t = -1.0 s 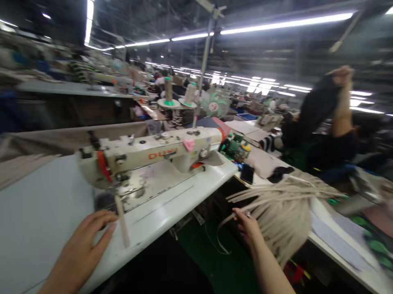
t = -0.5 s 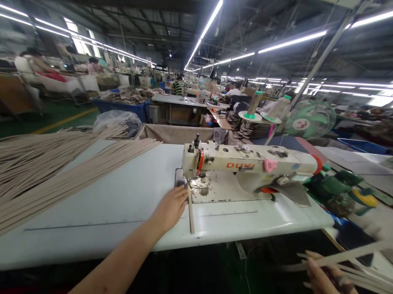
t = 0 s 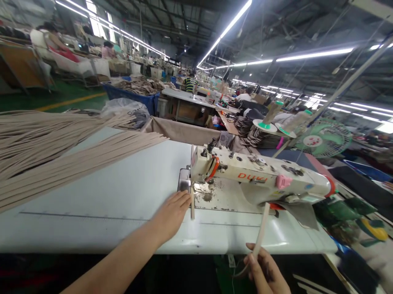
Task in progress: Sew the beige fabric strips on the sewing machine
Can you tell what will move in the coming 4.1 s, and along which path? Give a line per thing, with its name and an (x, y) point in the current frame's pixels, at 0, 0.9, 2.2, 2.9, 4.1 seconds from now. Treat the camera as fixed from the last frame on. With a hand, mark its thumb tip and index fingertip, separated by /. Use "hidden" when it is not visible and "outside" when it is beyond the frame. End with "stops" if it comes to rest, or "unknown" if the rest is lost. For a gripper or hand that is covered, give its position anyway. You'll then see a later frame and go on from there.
beige fabric strip: (193, 203) (191, 180) (191, 164) (189, 156) (144, 164)
beige fabric strip: hidden (222, 228) (193, 208) (193, 201) (177, 182)
small metal thread snips: hidden hidden (199, 217) (198, 215) (166, 193)
left hand: (180, 207)/(193, 197) (187, 199)/(193, 191) (191, 174)/(196, 168) (189, 170)/(191, 170) (150, 194)/(149, 194)

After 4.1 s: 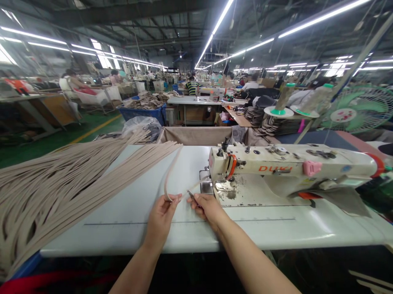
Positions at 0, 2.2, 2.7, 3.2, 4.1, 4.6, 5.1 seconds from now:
beige fabric strip: (199, 185) (217, 198) (217, 197) (220, 213) (220, 213) (216, 199) (214, 185)
small metal thread snips: (192, 196) hidden hidden hidden (234, 220) stops
right hand: (193, 192)/(189, 201) (227, 218)/(217, 202) unknown

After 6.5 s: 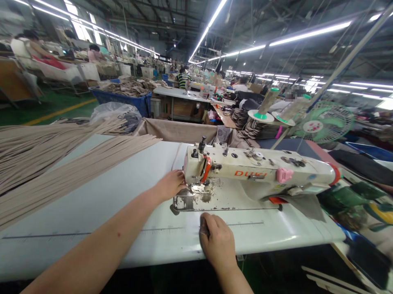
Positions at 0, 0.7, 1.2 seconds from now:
beige fabric strip: (177, 165) (165, 167) (166, 181)

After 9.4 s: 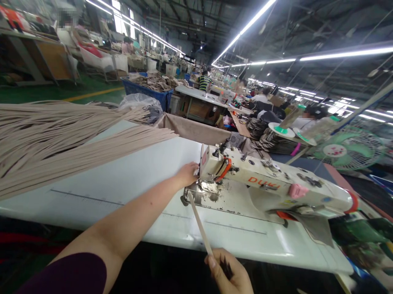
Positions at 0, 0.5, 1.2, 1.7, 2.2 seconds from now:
beige fabric strip: (201, 159) (201, 158) (200, 157) (200, 154) (193, 150)
beige fabric strip: hidden (201, 226) (201, 227) (200, 217) (202, 213)
small metal thread snips: hidden (214, 240) (213, 236) (208, 231) (212, 225)

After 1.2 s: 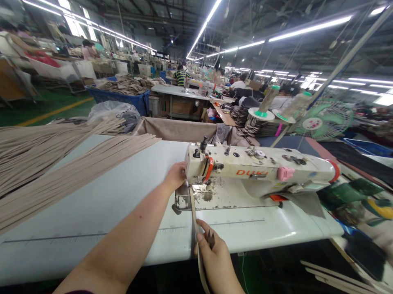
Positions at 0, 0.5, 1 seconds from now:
beige fabric strip: (187, 158) (186, 155) (176, 152)
beige fabric strip: (197, 233) (195, 222) (195, 218)
small metal thread snips: (211, 239) (206, 235) (208, 228)
left hand: (189, 172)/(193, 167) (189, 171)/(190, 168) (181, 167)/(179, 171)

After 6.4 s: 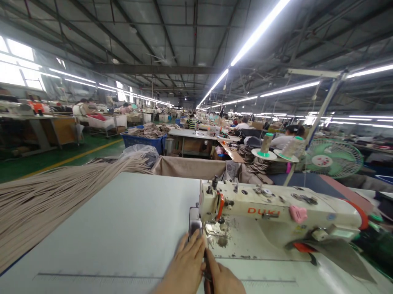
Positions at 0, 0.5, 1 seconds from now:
beige fabric strip: (204, 243) (205, 243) (200, 223)
left hand: (197, 261)/(208, 238) (201, 257)/(205, 237) (202, 249)/(205, 232)

